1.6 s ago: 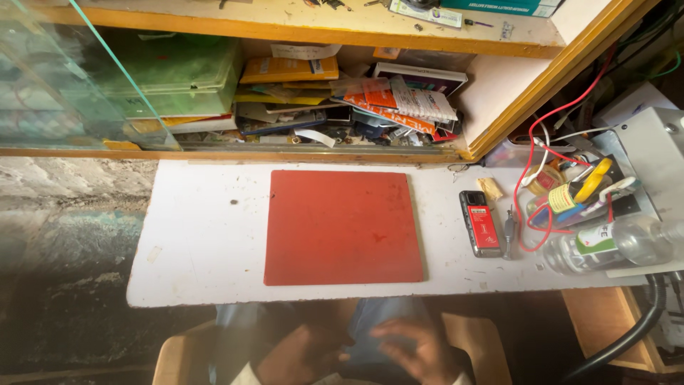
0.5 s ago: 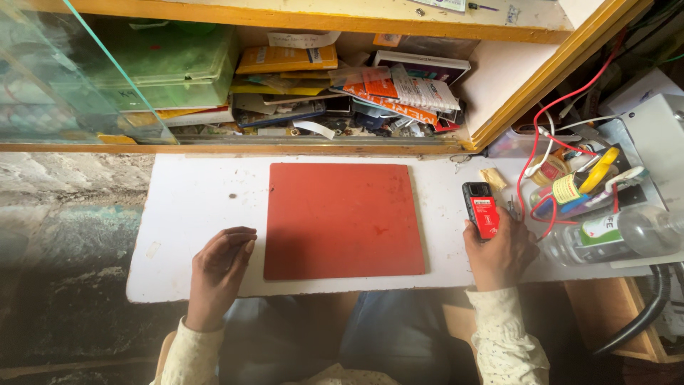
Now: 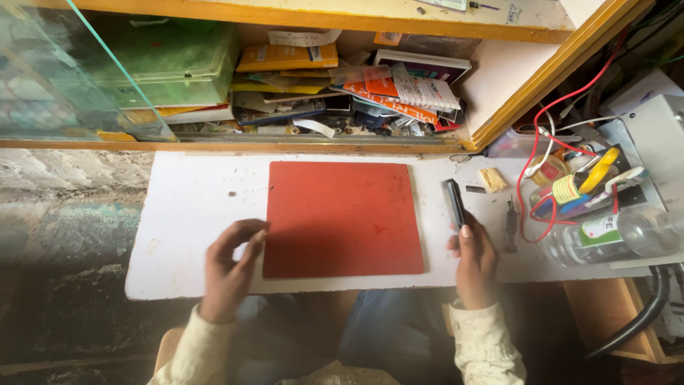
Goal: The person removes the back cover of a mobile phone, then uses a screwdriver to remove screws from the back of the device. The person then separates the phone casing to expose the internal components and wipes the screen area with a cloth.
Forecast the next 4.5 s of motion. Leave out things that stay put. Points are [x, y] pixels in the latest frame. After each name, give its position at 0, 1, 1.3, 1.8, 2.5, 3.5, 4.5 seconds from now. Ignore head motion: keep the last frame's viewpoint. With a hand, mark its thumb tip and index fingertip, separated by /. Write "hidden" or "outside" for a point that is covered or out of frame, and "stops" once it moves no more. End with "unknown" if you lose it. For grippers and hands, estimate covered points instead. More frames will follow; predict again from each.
black mobile phone: [454, 205] [347, 201] [345, 200] [336, 193] [345, 195] [324, 223] [348, 223]
red phone battery: [442, 213] [348, 208] [345, 207] [332, 197] [342, 203] [332, 222] [349, 221]
left hand: [264, 236]/[268, 226] [329, 200]/[337, 180] [326, 200]/[333, 179] [335, 216]/[346, 190] [331, 210]/[324, 171] [304, 245]/[294, 206] [292, 233]/[284, 206]
right hand: [466, 228]/[460, 215] [353, 231]/[360, 191] [353, 231]/[358, 192] [330, 244]/[345, 208] [359, 226]/[358, 214] [347, 227]/[344, 212] [304, 215]/[305, 203]

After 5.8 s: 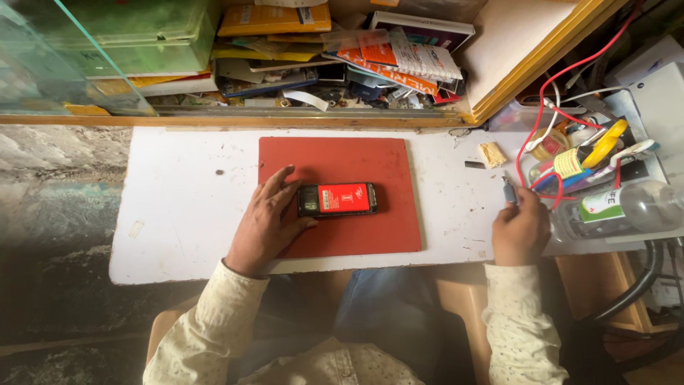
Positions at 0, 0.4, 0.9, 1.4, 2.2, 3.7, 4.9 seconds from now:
black mobile phone: [337, 199] [333, 201] [317, 208] [302, 211] [306, 204] [316, 206] [333, 172]
red phone battery: [344, 198] [341, 200] [326, 206] [313, 210] [314, 205] [323, 205] [335, 179]
silver precision screwdriver: [510, 194] [451, 190] [314, 178] [286, 162] [317, 150] hidden [420, 184]
left hand: [312, 223]/[298, 182] [309, 225]/[294, 184] [288, 231]/[283, 203] [297, 234]/[280, 192] [299, 228]/[281, 180] [295, 227]/[279, 185] [308, 140]/[316, 137]
right hand: [509, 203]/[520, 191] [464, 199]/[464, 188] [309, 173]/[313, 174] [275, 164]/[275, 167] [325, 128]/[317, 160] [305, 120]/[318, 155] [423, 197]/[429, 193]

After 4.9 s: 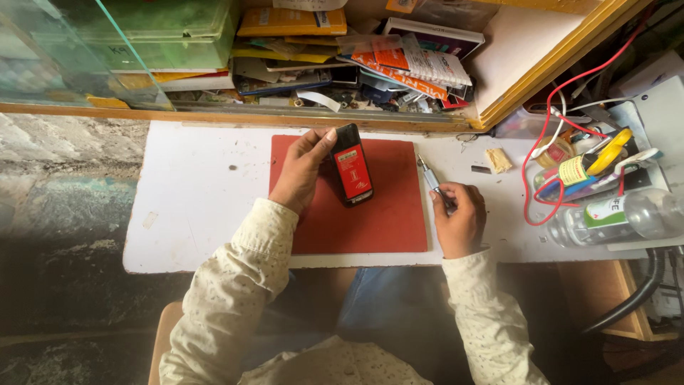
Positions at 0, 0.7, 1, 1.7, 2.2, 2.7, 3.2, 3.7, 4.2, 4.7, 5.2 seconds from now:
black mobile phone: [352, 166] [346, 166] [340, 166] [338, 168] [336, 168] stops
red phone battery: [354, 172] [346, 173] [342, 173] [338, 176] [336, 177] [334, 181] [333, 183] [332, 177] [333, 176] [331, 177] [332, 182]
silver precision screwdriver: [433, 182] [428, 183] [428, 183] [428, 183] [428, 183] [428, 183] [428, 183] [428, 183] [410, 169] [356, 164] [346, 158]
small flat metal pry blade: [481, 169] [470, 173] [465, 175] [342, 145] [337, 151] [340, 152] [348, 146] [447, 172] [443, 172] stops
left hand: [330, 134]/[337, 132] [320, 129]/[352, 125] [314, 129]/[348, 132] [316, 132]/[349, 139] [313, 134]/[346, 140] [309, 137]/[348, 151] [308, 138]/[348, 149] [305, 132]/[345, 140] [305, 131]/[344, 141] [304, 132]/[343, 149] [309, 133]/[342, 142]
right hand: [436, 193]/[443, 189] [480, 196]/[472, 176] [467, 175]/[463, 162] [354, 150]/[348, 139] [352, 153]/[343, 147] [352, 153]/[349, 146] [365, 150]/[365, 145] [441, 175]/[447, 170] [406, 183]/[417, 173] [351, 166]/[353, 158] [332, 158]/[337, 142]

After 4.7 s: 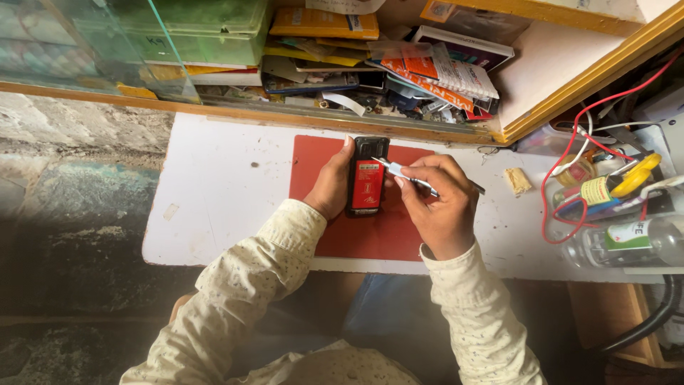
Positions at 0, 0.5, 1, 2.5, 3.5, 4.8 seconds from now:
black mobile phone: [368, 175] [370, 180] [366, 177] [370, 179] [373, 192] [374, 213]
red phone battery: [368, 184] [368, 189] [367, 185] [377, 186] [385, 195] [572, 197]
silver precision screwdriver: [404, 174] [398, 168] hidden [534, 185] [516, 204] [516, 204]
left hand: [345, 137]/[382, 156] [350, 139]/[381, 149] [350, 140]/[379, 152] [357, 143]/[379, 150] [342, 169]/[347, 167] [361, 226]/[345, 180]
right hand: [400, 176]/[404, 168] [385, 167]/[393, 152] [436, 135]/[408, 160] [560, 171]/[537, 168] [431, 213]/[448, 194] [548, 183]/[554, 164]

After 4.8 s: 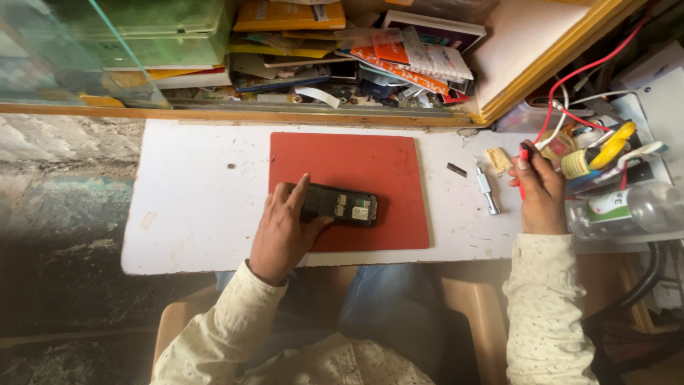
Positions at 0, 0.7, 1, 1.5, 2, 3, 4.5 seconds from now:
red phone battery: [524, 173] [500, 178] stops
silver precision screwdriver: [485, 187] [485, 187] [486, 176] [424, 226] [421, 228] [419, 234] [373, 205]
left hand: [326, 219]/[305, 174] [332, 221]/[310, 180] [328, 220]/[309, 180] [369, 236]/[366, 220] [369, 224]/[357, 192] [323, 221]/[312, 181] [312, 223]/[300, 181]
right hand: [514, 161]/[520, 141] [484, 182]/[498, 174] [485, 183]/[496, 176] [423, 237]/[427, 220] [425, 241]/[431, 226] [415, 241]/[431, 223] [370, 200]/[379, 193]

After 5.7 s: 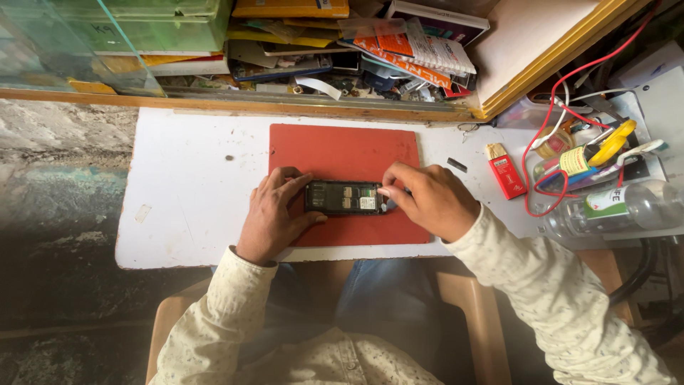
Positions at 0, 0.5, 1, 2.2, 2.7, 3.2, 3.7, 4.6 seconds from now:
black mobile phone: [344, 198] [345, 197] [344, 197] [347, 197] [367, 194] stops
silver precision screwdriver: [389, 203] [395, 199] [396, 202] [428, 203] [464, 197] [539, 193] [545, 200] [490, 191]
left hand: [322, 219]/[309, 175] [322, 219]/[310, 175] [323, 219]/[310, 176] [331, 215]/[314, 169] [416, 198]/[408, 189] [444, 189]/[439, 185] [461, 179]/[459, 174] [330, 203]/[316, 176]
right hand: [383, 196]/[391, 186] [386, 201]/[389, 184] [388, 207]/[392, 191] [427, 212]/[429, 195] [464, 208]/[481, 189] [530, 197]/[554, 190] [539, 204]/[565, 195] [503, 193]/[491, 176]

